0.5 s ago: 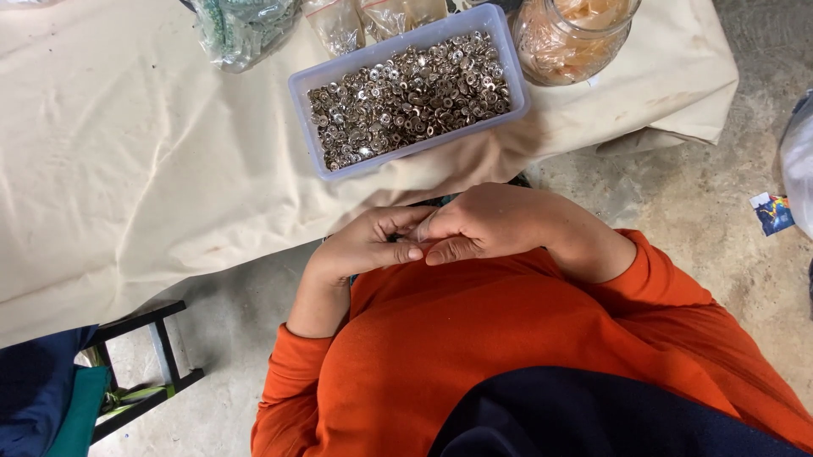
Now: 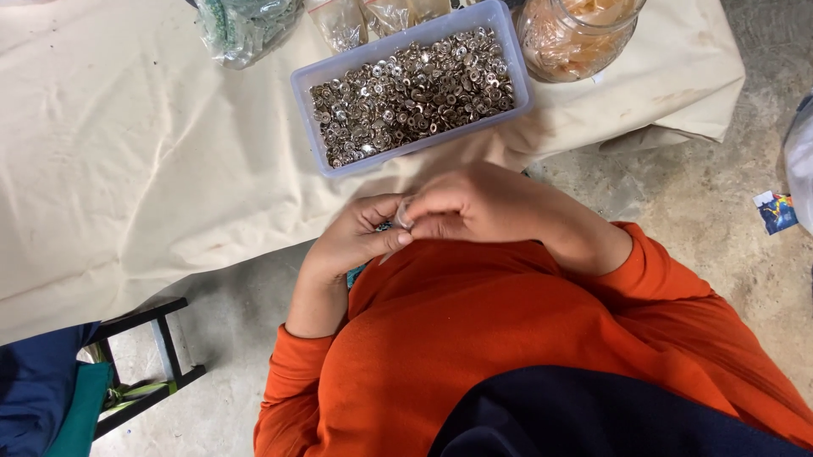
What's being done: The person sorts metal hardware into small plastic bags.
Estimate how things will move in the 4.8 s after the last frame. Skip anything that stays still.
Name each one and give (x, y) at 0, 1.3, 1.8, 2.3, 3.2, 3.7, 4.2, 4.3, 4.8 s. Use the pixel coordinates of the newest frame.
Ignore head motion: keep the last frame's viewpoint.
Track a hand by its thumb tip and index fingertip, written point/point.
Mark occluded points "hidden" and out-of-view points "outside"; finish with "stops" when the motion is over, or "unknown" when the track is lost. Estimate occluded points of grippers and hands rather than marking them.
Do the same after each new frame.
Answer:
small clear plastic zip bag: (399, 226) (373, 107) (372, 104) (374, 104) (373, 105) (371, 101) (370, 101) (371, 100) (378, 105)
small silver metal snap piece: hidden (418, 60) (383, 72) (381, 71) (388, 75) hidden hidden hidden hidden
small silver metal snap piece: hidden hidden hidden hidden hidden hidden (411, 69) (413, 63) (389, 69)
left hand: (413, 243)/(423, 211) (390, 119)/(369, 78) (390, 116)/(370, 78) (390, 117)/(371, 78) (389, 117)/(373, 79) (386, 113)/(367, 77) (386, 113)/(365, 74) (387, 113)/(366, 75) (394, 116)/(375, 75)
right hand: (412, 235)/(402, 227) (420, 64)/(413, 55) (393, 78)/(384, 64) (388, 72)/(371, 65) (386, 85)/(371, 68) (439, 114)/(444, 82) (414, 73)/(406, 65) (416, 65)/(408, 57) (389, 78)/(390, 67)

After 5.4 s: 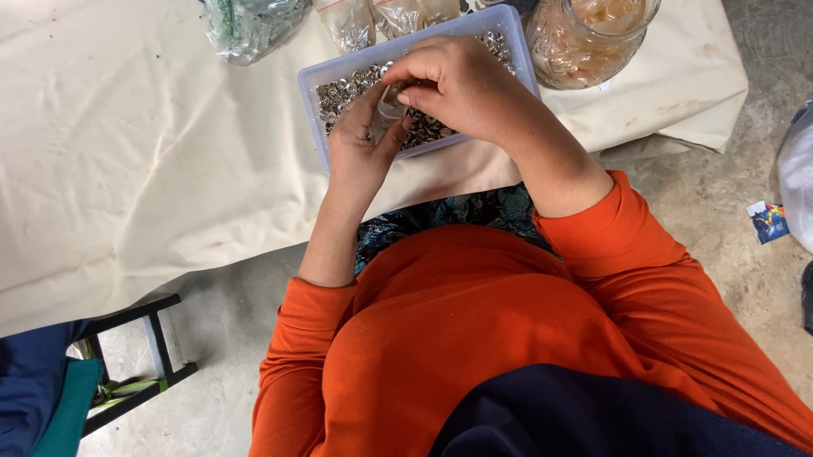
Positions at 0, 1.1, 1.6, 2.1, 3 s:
small silver metal snap piece: hidden (424, 70) (396, 82) hidden hidden
left hand: (405, 122)/(389, 82) (391, 118)/(372, 81) (401, 120)/(381, 81) (402, 121)/(384, 82) (394, 122)/(376, 83)
right hand: (401, 97)/(386, 81) (426, 74)/(425, 69) (401, 86)/(399, 76) (397, 88)/(392, 83) (434, 97)/(428, 97)

